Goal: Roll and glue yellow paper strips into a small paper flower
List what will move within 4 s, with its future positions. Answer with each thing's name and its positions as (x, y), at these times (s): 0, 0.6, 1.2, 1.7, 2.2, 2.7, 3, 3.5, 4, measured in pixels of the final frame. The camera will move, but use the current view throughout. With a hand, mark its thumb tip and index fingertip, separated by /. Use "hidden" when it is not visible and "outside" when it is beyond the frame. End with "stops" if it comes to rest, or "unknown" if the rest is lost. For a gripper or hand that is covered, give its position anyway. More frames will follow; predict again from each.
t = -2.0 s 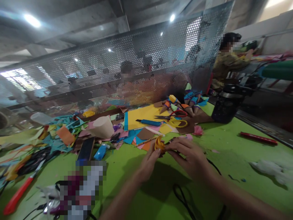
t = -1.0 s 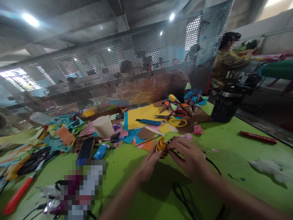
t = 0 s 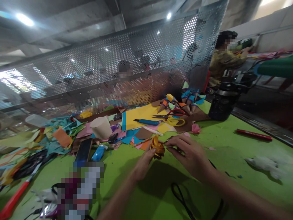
left hand: (156, 147)/(162, 146) (155, 146)/(161, 145) (153, 146)/(159, 143) (153, 147)/(159, 142) (153, 146)/(159, 142) (153, 147)/(159, 142) (153, 147)/(159, 142) (158, 149)/(158, 138) (156, 149)/(158, 139)
right hand: (169, 146)/(166, 147) (167, 150)/(162, 149) (169, 148)/(164, 150) (167, 151)/(161, 150) (167, 153)/(160, 151) (166, 154)/(159, 151) (166, 154)/(159, 152) (165, 156)/(158, 153) (166, 154)/(157, 149)

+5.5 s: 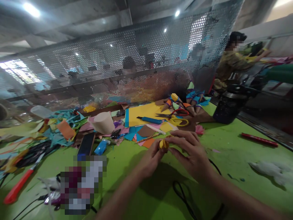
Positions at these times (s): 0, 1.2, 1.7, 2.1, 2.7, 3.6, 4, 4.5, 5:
yellow and brown paper flower: (163, 145) (165, 140) (166, 140) (166, 141) (166, 141) (165, 142) (163, 144) (162, 143) (163, 149)
left hand: (166, 147)/(169, 142) (164, 148)/(163, 134) (162, 148)/(160, 132) (163, 149)/(160, 133) (165, 149)/(161, 135) (167, 152)/(168, 140) (169, 148)/(168, 137) (165, 144)/(168, 141) (168, 148)/(170, 149)
right hand: (172, 145)/(167, 141) (168, 146)/(170, 148) (169, 146)/(170, 147) (167, 145)/(168, 149) (167, 146)/(166, 152) (169, 146)/(167, 148) (170, 148)/(164, 147) (169, 149)/(167, 147) (166, 145)/(161, 146)

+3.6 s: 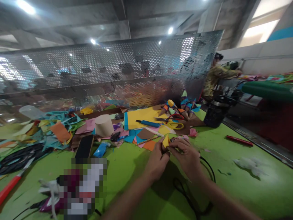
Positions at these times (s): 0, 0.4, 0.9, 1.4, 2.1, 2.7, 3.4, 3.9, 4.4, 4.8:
yellow and brown paper flower: (165, 143) (164, 144) (163, 143) (165, 148) (165, 152) (164, 150) (160, 142) (161, 141) (161, 139) (163, 145)
left hand: (168, 152)/(168, 141) (170, 148)/(167, 138) (166, 145)/(167, 142) (169, 148)/(170, 149) (171, 152)/(168, 151) (170, 151)/(168, 148) (162, 142)/(163, 139) (161, 142)/(162, 140) (163, 142)/(163, 138) (162, 144)/(164, 145)

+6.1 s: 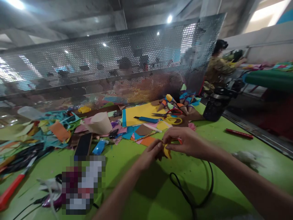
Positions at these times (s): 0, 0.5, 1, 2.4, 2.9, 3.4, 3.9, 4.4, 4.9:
yellow and brown paper flower: (166, 151) (163, 148) (163, 149) (157, 142) (160, 145) (163, 153) (164, 156) (163, 154) (163, 154)
left hand: (164, 143)/(166, 147) (169, 151)/(169, 146) (168, 152)/(168, 148) (159, 144)/(160, 138) (162, 152)/(162, 145) (162, 162)/(161, 155) (163, 165)/(161, 157) (166, 162)/(163, 156) (165, 162)/(163, 154)
right hand: (166, 145)/(165, 145) (165, 147)/(163, 146) (166, 149)/(157, 146) (165, 139)/(159, 134) (168, 139)/(163, 140) (169, 151)/(166, 150) (170, 153)/(167, 154) (171, 149)/(165, 152) (169, 151)/(168, 155)

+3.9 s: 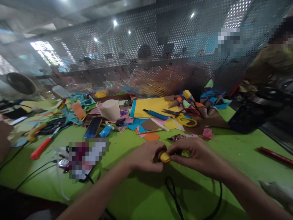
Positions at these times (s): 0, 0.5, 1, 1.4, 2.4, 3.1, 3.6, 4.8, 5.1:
yellow and brown paper flower: (164, 158) (163, 155) (162, 155) (164, 153) (168, 153) (167, 156) (167, 153) (169, 149) (168, 150)
left hand: (161, 166)/(161, 157) (165, 164)/(163, 157) (164, 164)/(164, 155) (168, 162)/(166, 150) (171, 154)/(170, 152) (177, 166)/(172, 154) (169, 157)/(175, 150) (168, 153)/(169, 142) (167, 153)/(167, 145)
right hand: (171, 156)/(167, 157) (173, 153)/(166, 154) (170, 155)/(168, 158) (172, 151)/(168, 152) (173, 149)/(170, 152) (174, 152)/(171, 157) (173, 151)/(165, 149) (175, 148)/(172, 148) (175, 148)/(171, 148)

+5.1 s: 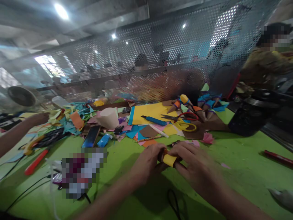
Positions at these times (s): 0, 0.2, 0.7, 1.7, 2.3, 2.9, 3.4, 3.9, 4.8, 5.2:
yellow and brown paper flower: (168, 159) (168, 160) (169, 159) (162, 151) (159, 148) (160, 149) (158, 148) stops
left hand: (167, 162)/(166, 153) (169, 164)/(167, 150) (172, 168)/(168, 148) (169, 158)/(168, 146) (162, 149)/(163, 145) (163, 151)/(165, 146) (159, 151)/(163, 145) (162, 152)/(163, 145) (161, 153)/(163, 144) (160, 153)/(162, 144)
right hand: (174, 156)/(171, 157) (174, 155)/(170, 158) (176, 156)/(172, 159) (174, 156)/(164, 140) (170, 154)/(168, 158) (171, 154)/(167, 160) (167, 155)/(164, 158) (169, 154)/(164, 157) (168, 154)/(164, 154) (167, 155)/(166, 158)

